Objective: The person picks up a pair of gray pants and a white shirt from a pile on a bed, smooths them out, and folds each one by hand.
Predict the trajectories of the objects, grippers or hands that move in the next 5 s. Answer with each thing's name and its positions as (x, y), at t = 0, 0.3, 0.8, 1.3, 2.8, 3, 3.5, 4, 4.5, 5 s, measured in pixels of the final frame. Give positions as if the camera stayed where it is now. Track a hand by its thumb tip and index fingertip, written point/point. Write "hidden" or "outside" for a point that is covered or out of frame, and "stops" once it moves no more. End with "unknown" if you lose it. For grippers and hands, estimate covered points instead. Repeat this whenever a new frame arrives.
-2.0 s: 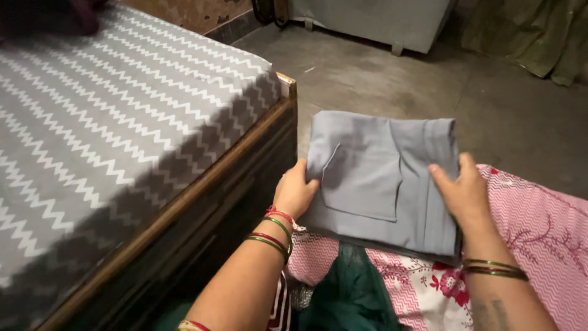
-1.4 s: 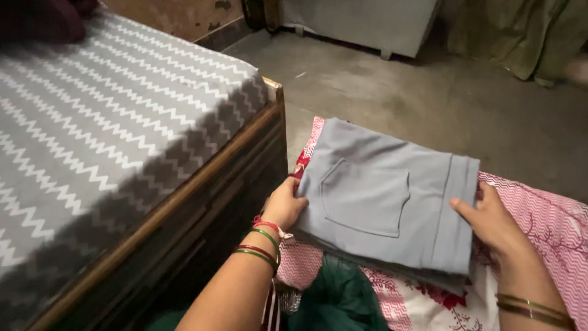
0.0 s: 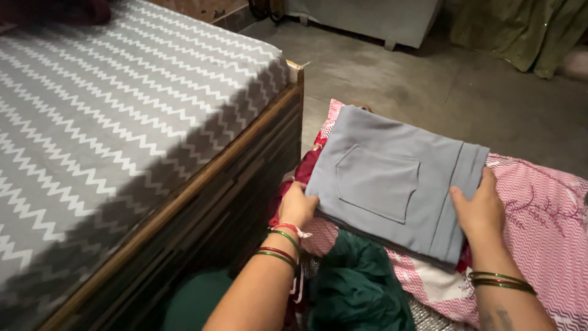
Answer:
folded gray pants: (395, 184) (389, 191) (378, 190) (387, 189) hidden hidden hidden hidden hidden hidden
left hand: (316, 198)/(303, 187) (307, 202)/(296, 192) (295, 199)/(288, 187) (280, 212)/(274, 201) outside outside outside outside outside outside
right hand: (452, 189)/(488, 168) (445, 202)/(483, 175) (418, 172)/(443, 154) (445, 205)/(452, 188) outside outside outside outside outside (70, 116)/(44, 99)

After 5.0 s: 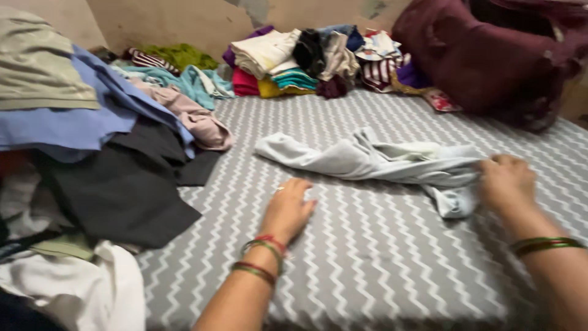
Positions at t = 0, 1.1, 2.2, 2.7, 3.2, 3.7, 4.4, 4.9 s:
white checkered shirt: (381, 164) (432, 171) (457, 144) (428, 183) (426, 225) (378, 87) (380, 171) (398, 201)
left hand: (313, 202)/(308, 186) (386, 158)/(383, 149) (285, 41)/(297, 33) (306, 102)/(316, 89) (348, 237)/(347, 205) (297, 82)/(308, 65) (292, 217)/(303, 212) (373, 263)/(361, 229)
right hand: (487, 183)/(477, 165) (381, 174)/(380, 160) (585, 97)/(572, 86) (568, 149)/(546, 123) (488, 236)/(479, 209) (478, 105)/(465, 84) (531, 181)/(519, 174) (564, 225)/(574, 217)

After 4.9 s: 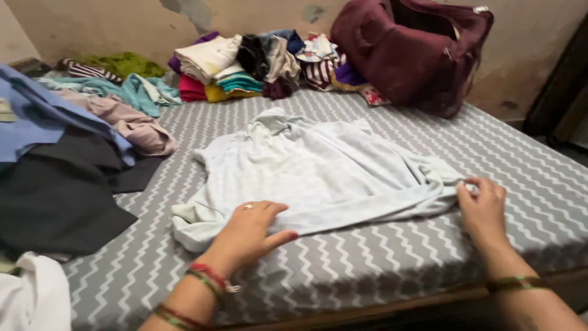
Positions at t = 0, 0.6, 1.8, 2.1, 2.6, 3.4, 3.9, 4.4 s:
white checkered shirt: (308, 179) (302, 175) (329, 174) (320, 177) (321, 182) (304, 188) (294, 188) (295, 174)
left hand: (293, 238)/(285, 209) (343, 220)/(348, 210) (190, 203)/(182, 202) (205, 205)/(196, 199) (207, 195)/(191, 200) (165, 225)/(154, 220) (227, 147)/(217, 142) (237, 154)/(232, 149)
right hand: (459, 188)/(468, 181) (448, 170)/(449, 166) (269, 240)/(266, 213) (277, 221)/(273, 215) (284, 206)/(279, 206) (314, 206)/(314, 206) (313, 140)/(312, 145) (260, 126)/(263, 105)

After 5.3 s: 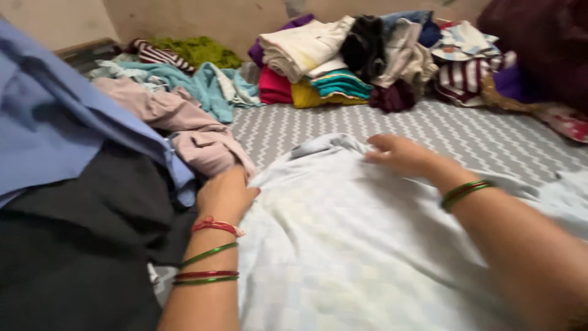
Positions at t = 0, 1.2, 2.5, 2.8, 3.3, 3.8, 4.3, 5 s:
white checkered shirt: (386, 248) (421, 255) (429, 236) (414, 235) (418, 232) (414, 231) (410, 239) (396, 232)
left hand: (257, 195)/(244, 186) (356, 165)/(358, 161) (365, 148)/(368, 143) (379, 154)/(375, 134) (372, 149)/(377, 146) (360, 139)/(357, 138) (295, 148)/(294, 144) (288, 172)/(276, 173)
right hand: (368, 156)/(371, 143) (543, 197)/(533, 172) outside outside (575, 176)/(585, 146) (569, 180)/(572, 165) (561, 184)/(559, 177) (324, 152)/(322, 132)

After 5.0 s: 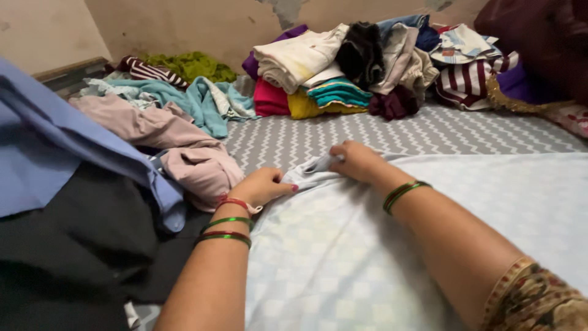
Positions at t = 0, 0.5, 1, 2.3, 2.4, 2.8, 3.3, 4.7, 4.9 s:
white checkered shirt: (413, 253) (397, 252) (413, 252) (468, 301) (488, 314) (506, 317) outside hidden hidden
left hand: (293, 190)/(280, 191) (277, 179)/(265, 174) (268, 178)/(261, 173) outside outside unknown
right hand: (330, 167)/(327, 145) (332, 163)/(332, 136) (335, 188)/(344, 160) outside outside outside unknown

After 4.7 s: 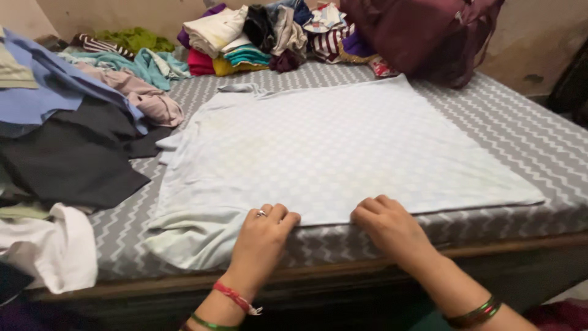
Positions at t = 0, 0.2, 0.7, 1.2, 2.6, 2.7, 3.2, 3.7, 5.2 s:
white checkered shirt: (317, 152) (317, 156) (308, 155) (305, 155) (308, 152) (310, 151) (311, 155) (309, 161) (281, 142)
left hand: (282, 232)/(296, 220) (283, 233)/(282, 225) (177, 216)/(160, 209) (201, 226)/(194, 209) (174, 198)/(154, 195) (181, 201)/(159, 195) (171, 207)/(162, 209) (182, 152)/(171, 157) (216, 112)/(214, 99)
right hand: (363, 220)/(359, 217) (335, 229)/(335, 218) (246, 249)/(226, 229) (236, 217)/(241, 194) (279, 210)/(279, 190) (281, 235)/(275, 208) (287, 206)/(291, 208) (264, 148)/(269, 143) (250, 93)/(249, 96)

